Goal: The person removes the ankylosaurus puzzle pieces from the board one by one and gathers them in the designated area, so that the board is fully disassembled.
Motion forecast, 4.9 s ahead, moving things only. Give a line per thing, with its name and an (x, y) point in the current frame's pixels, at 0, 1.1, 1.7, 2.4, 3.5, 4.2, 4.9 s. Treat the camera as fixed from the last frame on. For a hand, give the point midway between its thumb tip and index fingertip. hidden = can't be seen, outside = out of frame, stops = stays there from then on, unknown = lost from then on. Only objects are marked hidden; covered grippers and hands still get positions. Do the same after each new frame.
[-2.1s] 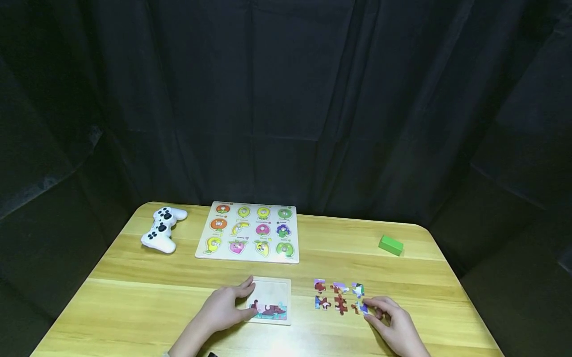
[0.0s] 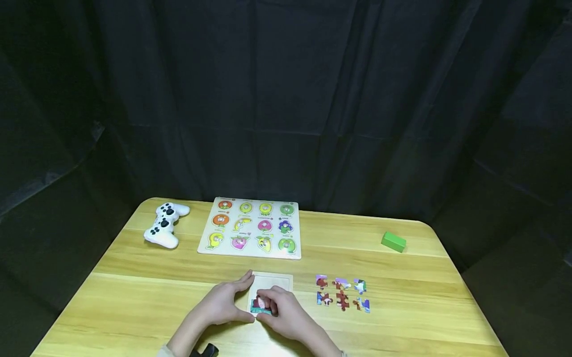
red and teal corner puzzle piece: (256, 306) (259, 305) (258, 305) (256, 304) (328, 320) (323, 322) (325, 318)
right hand: (267, 299) (269, 300) (270, 298) (269, 295) (338, 312) (334, 317) (328, 303)

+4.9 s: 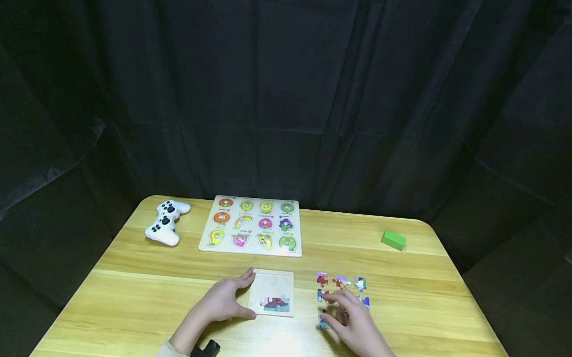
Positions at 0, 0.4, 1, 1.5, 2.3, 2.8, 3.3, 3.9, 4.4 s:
right hand: (328, 300) (293, 288) (281, 299) (279, 300) (279, 300) (278, 299) (279, 300) (281, 303) (280, 298)

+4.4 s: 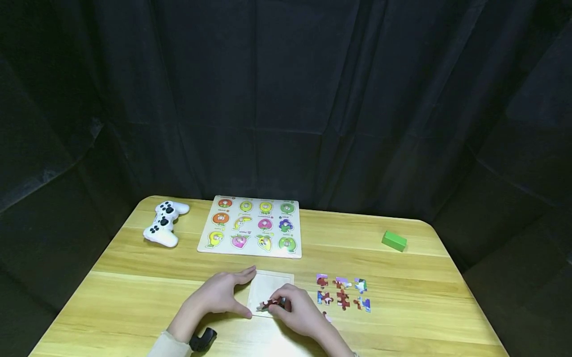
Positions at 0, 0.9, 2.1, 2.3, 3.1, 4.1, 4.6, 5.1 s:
dark red edge puzzle piece: (267, 304) (271, 300) (270, 304) (270, 306) (270, 305) (270, 306) (271, 302) (310, 292)
right hand: (280, 300) (277, 294) (277, 301) (277, 301) (279, 299) (277, 303) (280, 296) (316, 288)

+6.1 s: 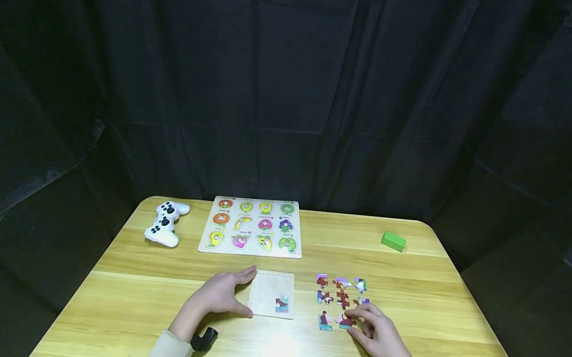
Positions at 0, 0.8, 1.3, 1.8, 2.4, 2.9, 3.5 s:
light blue and red corner puzzle piece: (282, 304) (282, 304) (281, 305) (282, 307) (280, 301) (281, 301) (347, 299)
right hand: (352, 313) (321, 285) (290, 295) (289, 302) (289, 297) (289, 295) (353, 295)

